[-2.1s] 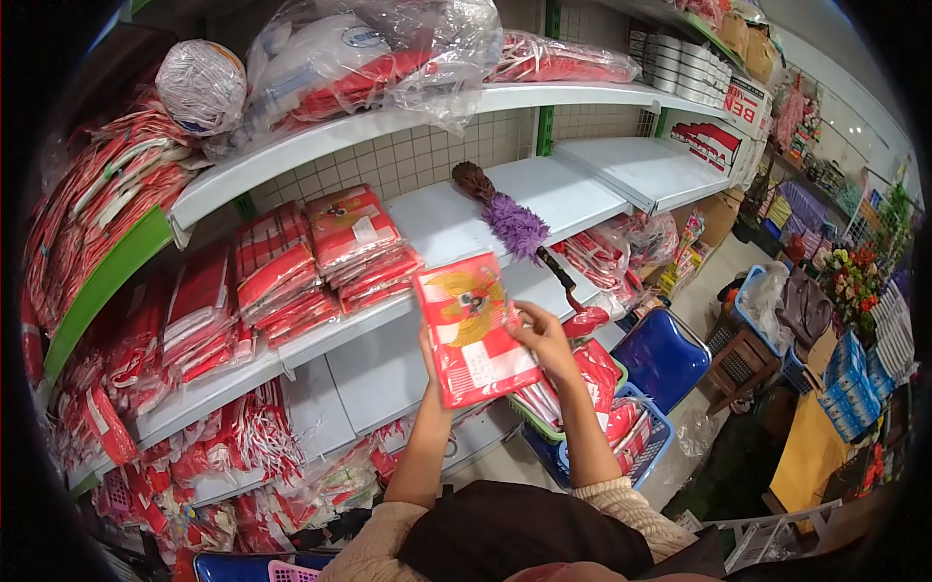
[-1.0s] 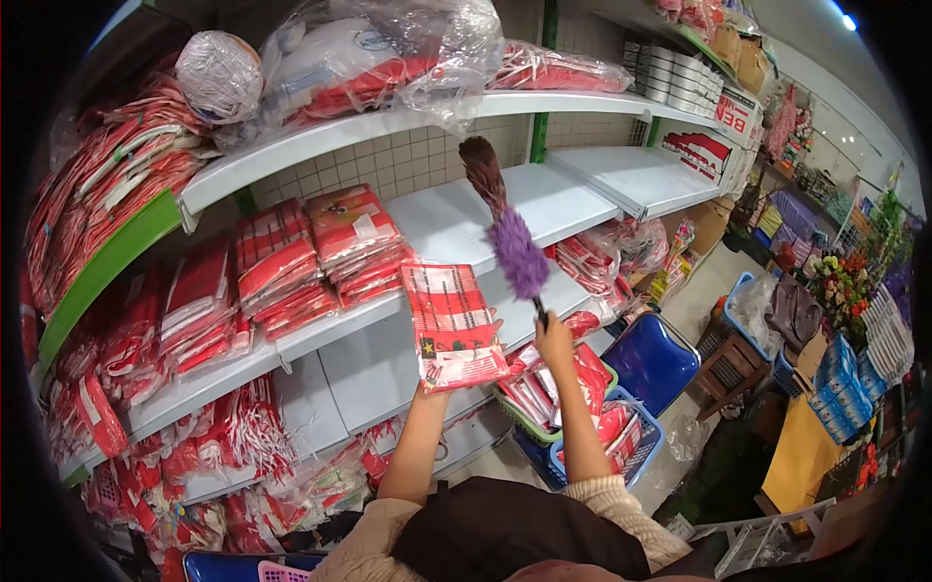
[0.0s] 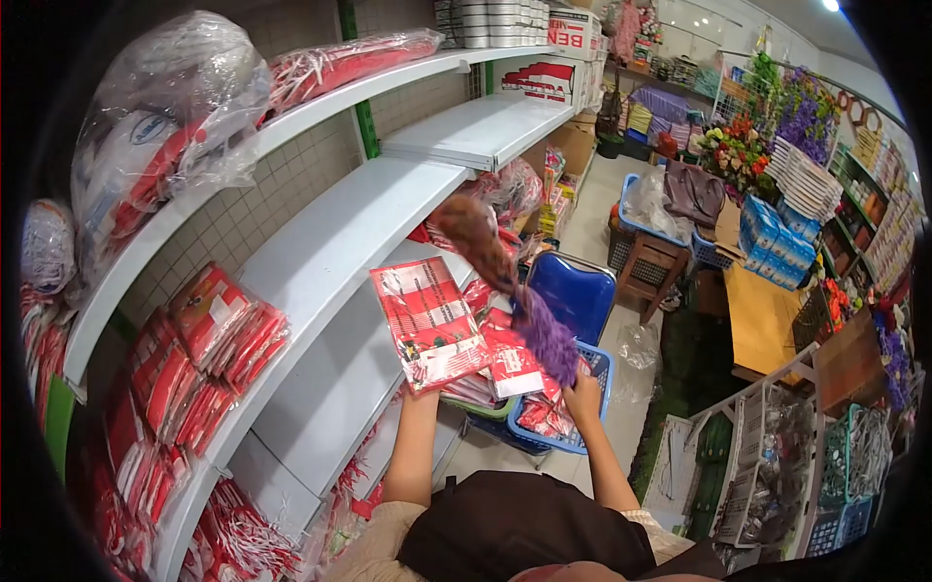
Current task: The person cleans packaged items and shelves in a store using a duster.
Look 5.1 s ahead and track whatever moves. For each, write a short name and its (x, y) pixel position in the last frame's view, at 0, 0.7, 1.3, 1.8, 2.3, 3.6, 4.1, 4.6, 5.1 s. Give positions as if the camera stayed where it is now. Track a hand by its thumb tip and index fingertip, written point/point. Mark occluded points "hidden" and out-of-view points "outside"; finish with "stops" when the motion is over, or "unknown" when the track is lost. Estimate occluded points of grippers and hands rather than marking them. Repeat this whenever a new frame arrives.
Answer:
purple and brown feather duster: (534, 320) (551, 336) (499, 325) (372, 250) (347, 244) stops
red flag packet with gold eagle: (430, 323) (455, 328) (429, 336) (365, 352) (330, 360) (213, 298) (214, 309) stops
left hand: (397, 322)/(429, 301) (432, 319)/(465, 304) (395, 328)/(429, 309) (320, 366)/(350, 341) (291, 380)/(318, 351) (210, 339)/(182, 333) (315, 376)/(308, 364) (496, 355)/(492, 340) (570, 391)/(569, 384)
right hand: (563, 382)/(569, 369) (582, 395)/(588, 385) (544, 368)/(547, 353) (427, 296)/(410, 270) (329, 312)/(331, 288) (217, 284)/(225, 277) (324, 383)/(320, 368) (490, 356)/(494, 343) (568, 396)/(570, 391)

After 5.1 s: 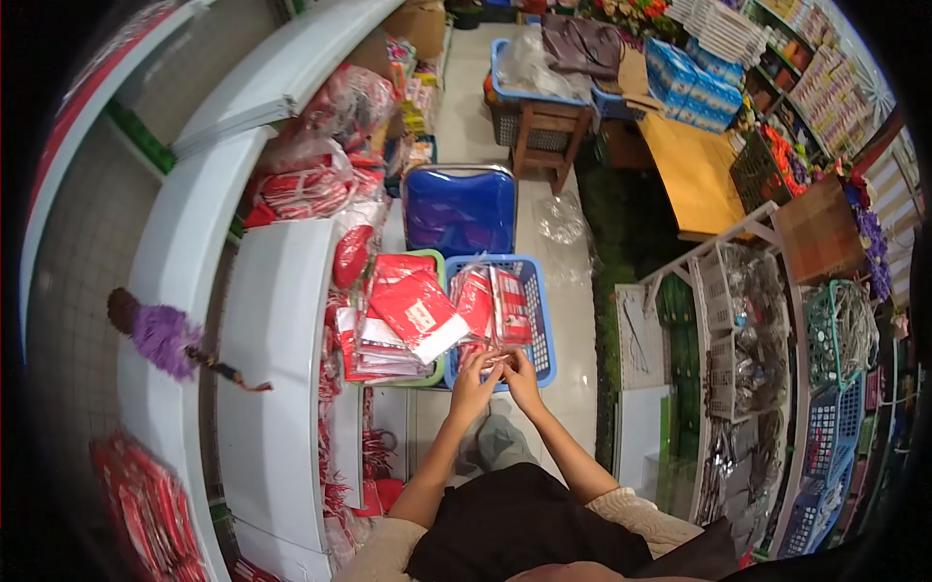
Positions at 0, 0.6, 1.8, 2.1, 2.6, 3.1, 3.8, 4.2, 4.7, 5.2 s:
purple and brown feather duster: (163, 336) (163, 336) (163, 336) (163, 336) (163, 336) (163, 336) (163, 336) (169, 340) (302, 338) (330, 435)
red flag packet with gold eagle: (510, 304) (510, 304) (510, 310) (497, 302) (455, 299) (264, 387) (209, 479) (201, 473) (203, 454) (220, 437)
left hand: (500, 366)/(496, 352) (503, 341)/(496, 331) (493, 318)/(501, 320) (478, 306)/(482, 295) (415, 343)/(417, 306) (243, 492)/(247, 443) (205, 542)/(188, 494) (193, 537)/(179, 484) (189, 515)/(182, 464) (198, 489)/(201, 453)
right hand: (500, 363)/(501, 354) (521, 352)/(520, 351) (520, 333)/(523, 312) (529, 329)/(529, 306) (510, 339)/(514, 315) (332, 448)/(327, 405) (187, 443)/(170, 432) (233, 385)/(207, 363) (369, 382)/(369, 366) (403, 406)/(387, 390)

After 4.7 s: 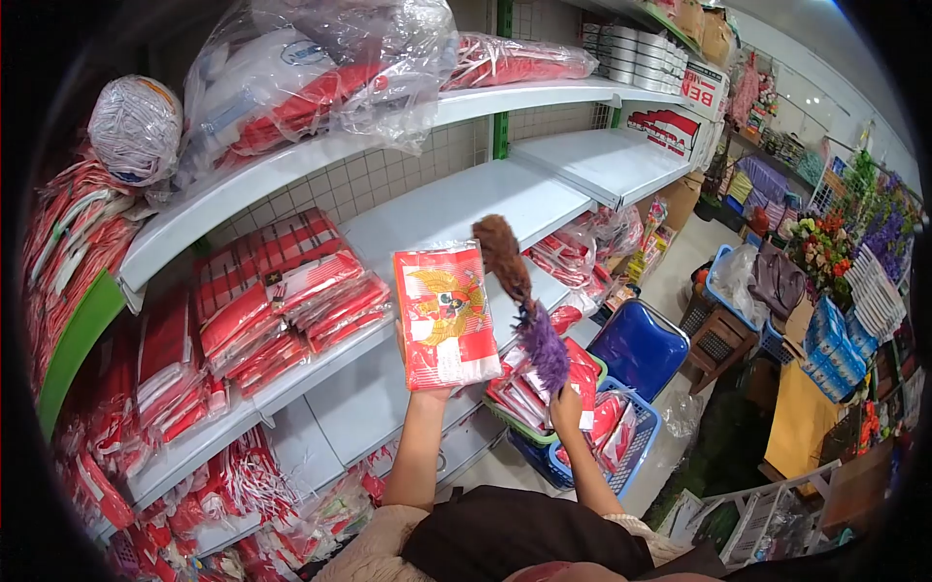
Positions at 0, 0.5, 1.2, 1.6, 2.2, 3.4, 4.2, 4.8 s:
purple and brown feather duster: (536, 330) (521, 388) (570, 331) (546, 365) (529, 349) (475, 244) (475, 244) (511, 307)
red flag packet with gold eagle: (444, 314) (465, 320) (470, 327) (473, 328) (450, 339) (427, 350) (454, 356) (465, 350)
left hand: (395, 324)/(438, 300) (424, 323)/(460, 311) (431, 325)/(461, 313) (434, 338)/(464, 328) (413, 331)/(445, 318) (383, 351)/(419, 332) (412, 348)/(452, 326) (418, 343)/(452, 323)
right hand: (555, 387)/(562, 378) (587, 404)/(587, 388) (600, 393)/(606, 387) (595, 399)/(598, 398) (567, 390)/(573, 382) (461, 355)/(457, 344) (476, 321)/(484, 291) (526, 373)/(531, 360)

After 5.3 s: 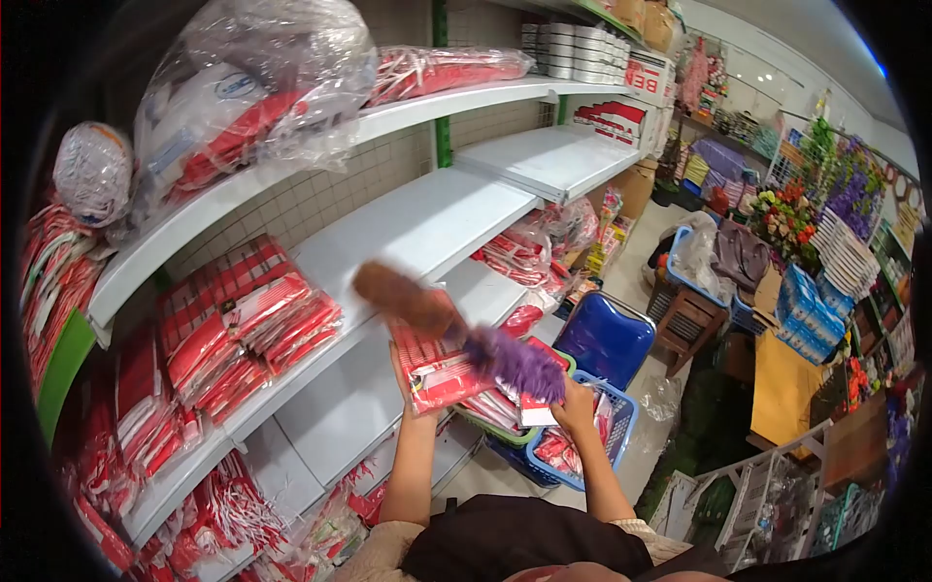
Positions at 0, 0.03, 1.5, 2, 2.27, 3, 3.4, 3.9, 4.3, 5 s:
purple and brown feather duster: (495, 352) (496, 367) (586, 382) (507, 294) (439, 254) (429, 245) stops
red flag packet with gold eagle: (437, 356) (436, 349) (511, 360) (442, 354) (411, 363) (315, 361) (234, 311) (215, 306) (212, 307) (208, 309)
left hand: (379, 353)/(407, 325) (389, 352)/(419, 334) (493, 342)/(526, 330) (395, 355)/(428, 329) (353, 366)/(389, 338) (240, 405)/(270, 368) (201, 395)/(174, 367) (183, 371)/(163, 363) (174, 378)/(165, 376) (180, 376)/(166, 368)
right hand: (551, 400)/(558, 370) (557, 402)/(562, 372) (617, 434)/(623, 417) (551, 353)/(558, 326) (479, 299)/(474, 272) (306, 363)/(300, 319) (218, 297)/(217, 273) (200, 310)/(210, 284) (192, 318)/(204, 295) (236, 317)/(242, 288)

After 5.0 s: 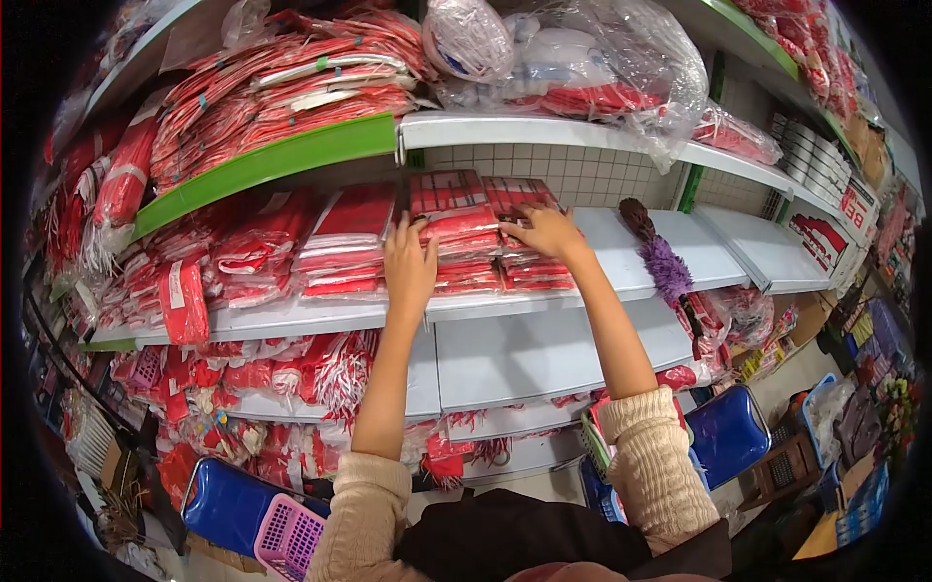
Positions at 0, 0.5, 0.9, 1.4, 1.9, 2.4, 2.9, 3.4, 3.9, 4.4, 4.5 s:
pink-white packet with gold eagle: hidden (674, 505) (674, 505) (674, 505) (674, 505) (678, 508) (676, 503) (703, 456) (693, 410) (612, 345) (601, 341)
left hand: (434, 236)/(422, 222) (609, 343)/(608, 322) (684, 431)/(690, 421) (673, 494)/(675, 490) (676, 483)/(664, 498) unknown
right hand: (511, 225)/(522, 207) (610, 352)/(611, 341) (671, 442)/(670, 439) (661, 512)/(659, 511) (658, 508)/(663, 508) (669, 510)/(674, 511) (697, 517)/(701, 513) (716, 488)/(720, 486) (710, 451)/(715, 447) (651, 390)/(659, 379) (667, 368)/(675, 356)

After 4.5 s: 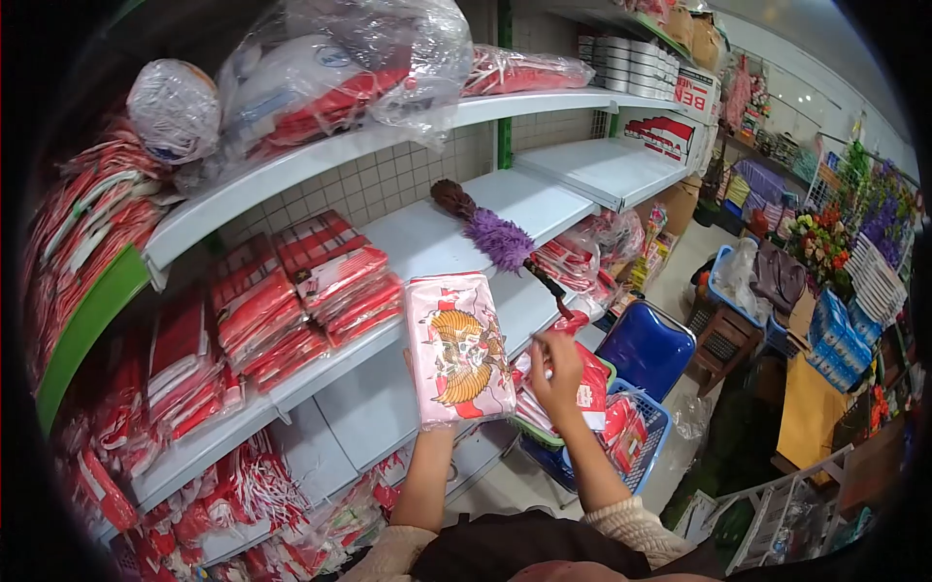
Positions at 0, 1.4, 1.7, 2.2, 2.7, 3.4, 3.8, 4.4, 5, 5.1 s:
purple and brown feather duster: (497, 237) (523, 361) (522, 407) (531, 413) (523, 390) (540, 351) (489, 254) (478, 256) stops
pink-white packet with gold eagle: (459, 348) (465, 345) (461, 341) (460, 343) (456, 340) (447, 358) (442, 367) (460, 363) (479, 364) (476, 372)
left hand: (408, 350)/(439, 327) (415, 342)/(450, 323) (405, 342)/(448, 321) (408, 343)/(452, 326) (404, 342)/(439, 326) (394, 353)/(435, 335) (389, 363)/(429, 343) (426, 367)/(454, 350) (462, 383)/(484, 365) (441, 386)/(474, 372)
right hand: (536, 351)/(539, 335) (576, 406)/(587, 402) (583, 411)/(594, 411) (597, 411)/(604, 411) (586, 410)/(591, 406) (581, 399)/(587, 395) (535, 299)/(534, 277) (501, 372)/(494, 346) (475, 405)/(461, 368) (457, 410)/(446, 384)

